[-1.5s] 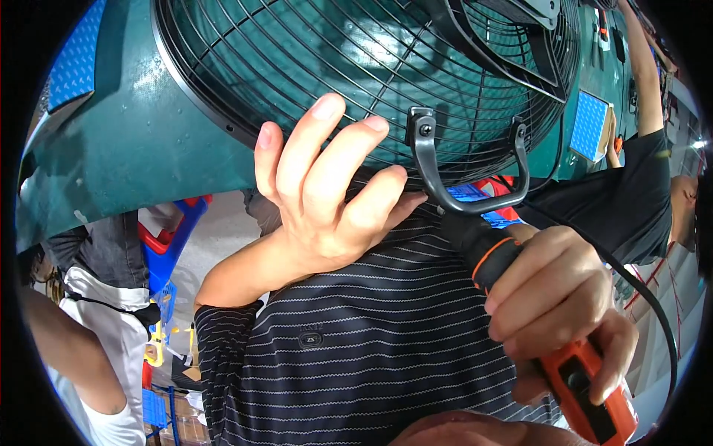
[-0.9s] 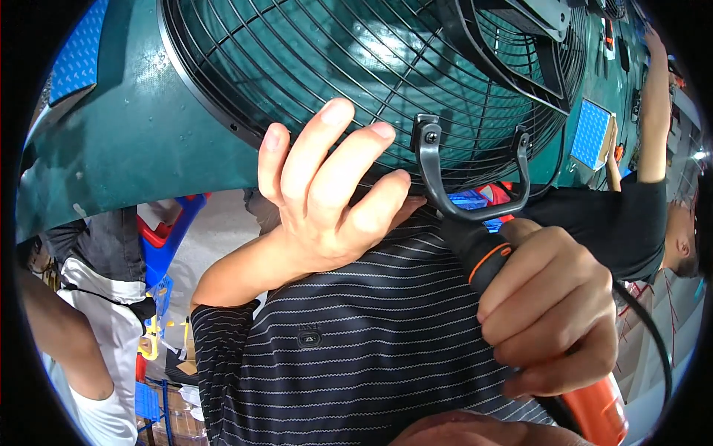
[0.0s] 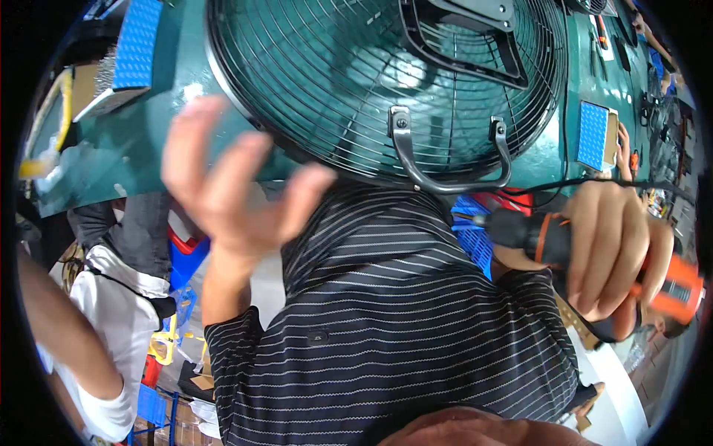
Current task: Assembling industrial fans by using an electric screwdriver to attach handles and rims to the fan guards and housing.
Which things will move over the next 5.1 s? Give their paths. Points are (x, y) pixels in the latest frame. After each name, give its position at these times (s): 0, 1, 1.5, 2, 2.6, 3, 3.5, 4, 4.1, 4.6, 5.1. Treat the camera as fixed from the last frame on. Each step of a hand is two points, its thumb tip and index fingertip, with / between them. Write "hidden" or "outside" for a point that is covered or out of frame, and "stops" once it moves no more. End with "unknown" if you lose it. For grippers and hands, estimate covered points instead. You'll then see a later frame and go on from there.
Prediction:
orange and black electric screwdriver: (590, 251) (614, 198) (612, 260) (523, 273) (467, 269) (392, 228) (308, 136) (239, 106) (228, 106) (225, 106) (206, 105)
small silver screw: hidden hidden (250, 146) (368, 201) (347, 171) (328, 144) (294, 127) (282, 122) stops
left hand: (309, 161)/(248, 123) (93, 77)/(92, 75) (231, 158)/(215, 132) (342, 225)/(339, 203) (335, 219)/(335, 193) (289, 153)/(239, 142) (287, 140)/(239, 131) (284, 143)/(246, 132) stops
right hand: (612, 335)/(638, 305) (601, 178)/(613, 162) (654, 311)/(675, 253) (615, 387)/(665, 279) (553, 416)/(620, 306) outside/(520, 417) (274, 431)/(161, 7) unknown

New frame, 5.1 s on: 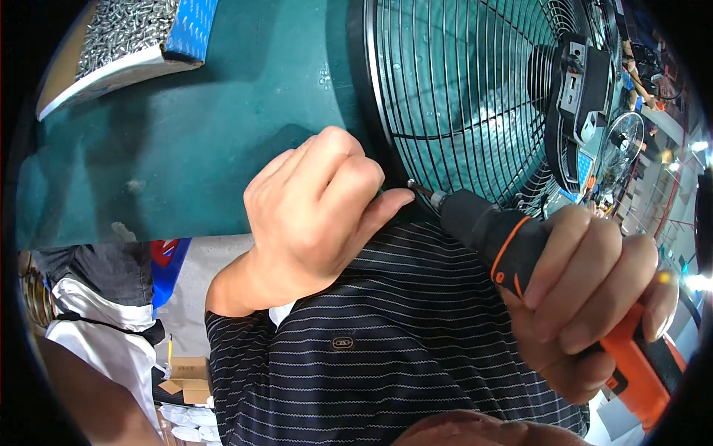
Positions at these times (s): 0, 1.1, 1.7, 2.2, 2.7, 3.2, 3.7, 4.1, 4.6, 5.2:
orange and black electric screwdriver: (551, 279) (584, 263) (558, 231) (556, 215) (546, 199) (566, 202) (568, 187) (565, 172) (561, 185) (561, 185)
black wire fan guard with handle: (501, 89) (525, 99) (678, 174) hidden hidden hidden hidden hidden hidden hidden
black circular fan rim: hidden hidden hidden hidden hidden hidden hidden hidden (499, 297) (409, 245)
left hand: (391, 200)/(366, 181) (514, 259)/(549, 241) unknown
right hand: (573, 389)/(659, 313) (603, 272)/(608, 258) (565, 224)/(565, 210) (570, 208)/(568, 193) (563, 193)/(561, 181) (570, 205)/(565, 193) (579, 180)/(568, 175) (561, 162)/(566, 169) (535, 208)/(554, 205) (386, 234)/(379, 238)

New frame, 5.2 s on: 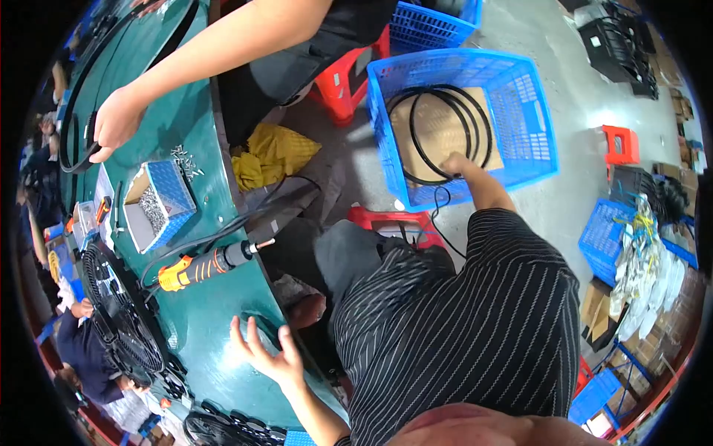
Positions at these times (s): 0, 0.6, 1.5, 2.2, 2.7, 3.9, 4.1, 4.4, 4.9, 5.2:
black circular fan rim: (442, 134) (446, 136) (479, 168) (236, 439) (262, 412) (271, 374) (281, 369) (285, 377) (275, 384) (274, 413)
left hand: (282, 325)/(249, 318) (300, 312)/(260, 298) (314, 347)/(276, 352) (290, 445)/(276, 429) (323, 440)/(307, 424) (321, 437)/(302, 420) (317, 430)/(304, 422) (315, 429)/(312, 422) (308, 435)/(304, 430) outside/(293, 445)
right hand: (436, 166)/(445, 164) (417, 171)/(421, 169) (477, 131)/(484, 112) (182, 319)/(179, 302) (178, 310)/(186, 312) (171, 296)/(196, 292) (169, 291)/(189, 289) (176, 306)/(189, 299) (191, 322)/(186, 308) (303, 358)/(310, 350)

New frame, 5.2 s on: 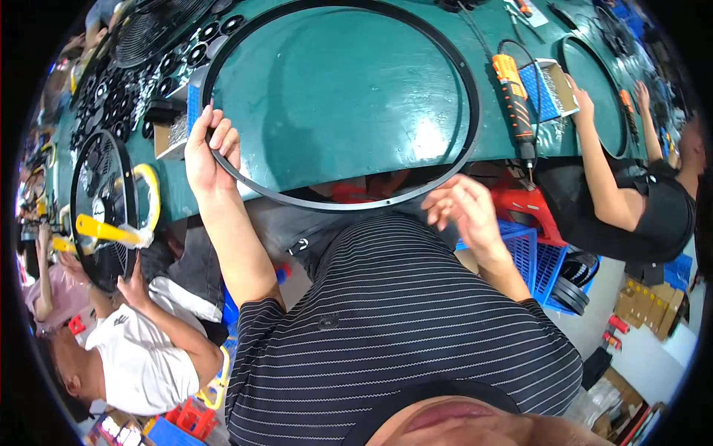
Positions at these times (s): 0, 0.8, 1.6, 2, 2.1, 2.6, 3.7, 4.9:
black circular fan rim: (340, 103) (356, 71) (346, 85) stops
left hand: (205, 112)/(214, 107) (264, 171)/(204, 116) (248, 152)/(226, 129) (240, 152)/(222, 127) (238, 151)/(220, 126) (239, 153)/(221, 128) (248, 152)/(228, 125) (238, 152)/(219, 127)
right hand: (458, 183)/(442, 183) (445, 187)/(428, 181) (401, 38)/(408, 32) (430, 94)/(441, 85) (428, 98)/(438, 94) (426, 98)/(436, 95) (433, 97)/(439, 95) (427, 96)/(437, 99)

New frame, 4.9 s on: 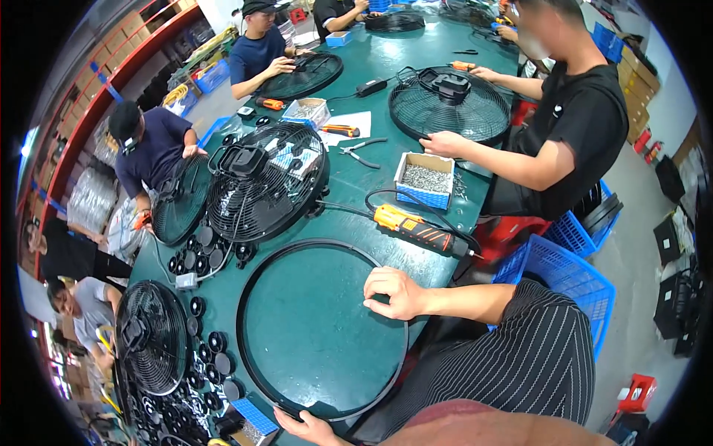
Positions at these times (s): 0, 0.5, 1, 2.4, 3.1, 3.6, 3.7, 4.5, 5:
black wire fan guard with handle: hidden hidden hidden hidden (411, 46) (411, 46) (411, 46) (357, 49) (339, 122)
right hand: (368, 303)/(374, 298) (369, 301)/(374, 297) (371, 296)/(374, 295) (367, 303)/(374, 299) (387, 220)/(394, 198) (403, 112)/(424, 93) (404, 113)/(423, 93) (382, 69)/(395, 49) outside

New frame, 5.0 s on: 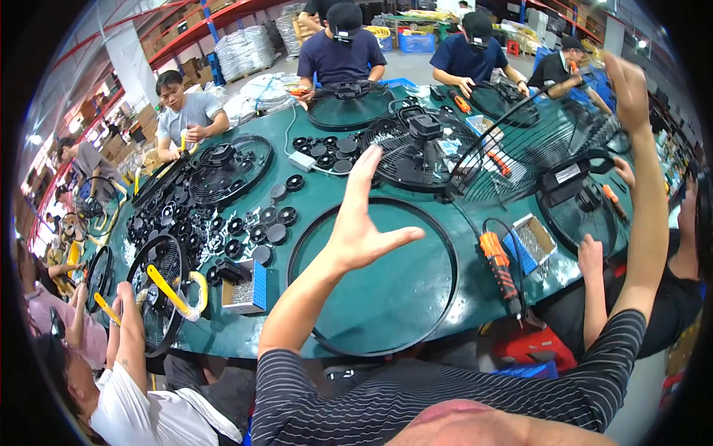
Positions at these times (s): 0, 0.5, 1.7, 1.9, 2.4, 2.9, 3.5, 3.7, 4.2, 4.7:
black wire fan guard with handle: (546, 151) (366, 281) (259, 274) (278, 272) (287, 267) (275, 267) (334, 293) (364, 282) (360, 288) (343, 298)
left hand: (413, 237)/(379, 155) (327, 407)/(303, 295) (297, 314)/(288, 298) (299, 318)/(292, 299) (298, 319)/(292, 300) (299, 316)/(291, 299) (306, 286)/(285, 275) (301, 285)/(285, 273) (267, 289)/(266, 273) (259, 289)/(252, 274)
right hand: (601, 69)/(596, 56) (306, 116)/(331, 90) (384, 278)/(357, 234) (390, 280)/(362, 236) (390, 280)/(359, 238) (412, 244)/(421, 198) (464, 250)/(460, 237) (452, 255)/(455, 240) (435, 318)/(456, 268) (439, 328)/(447, 277)

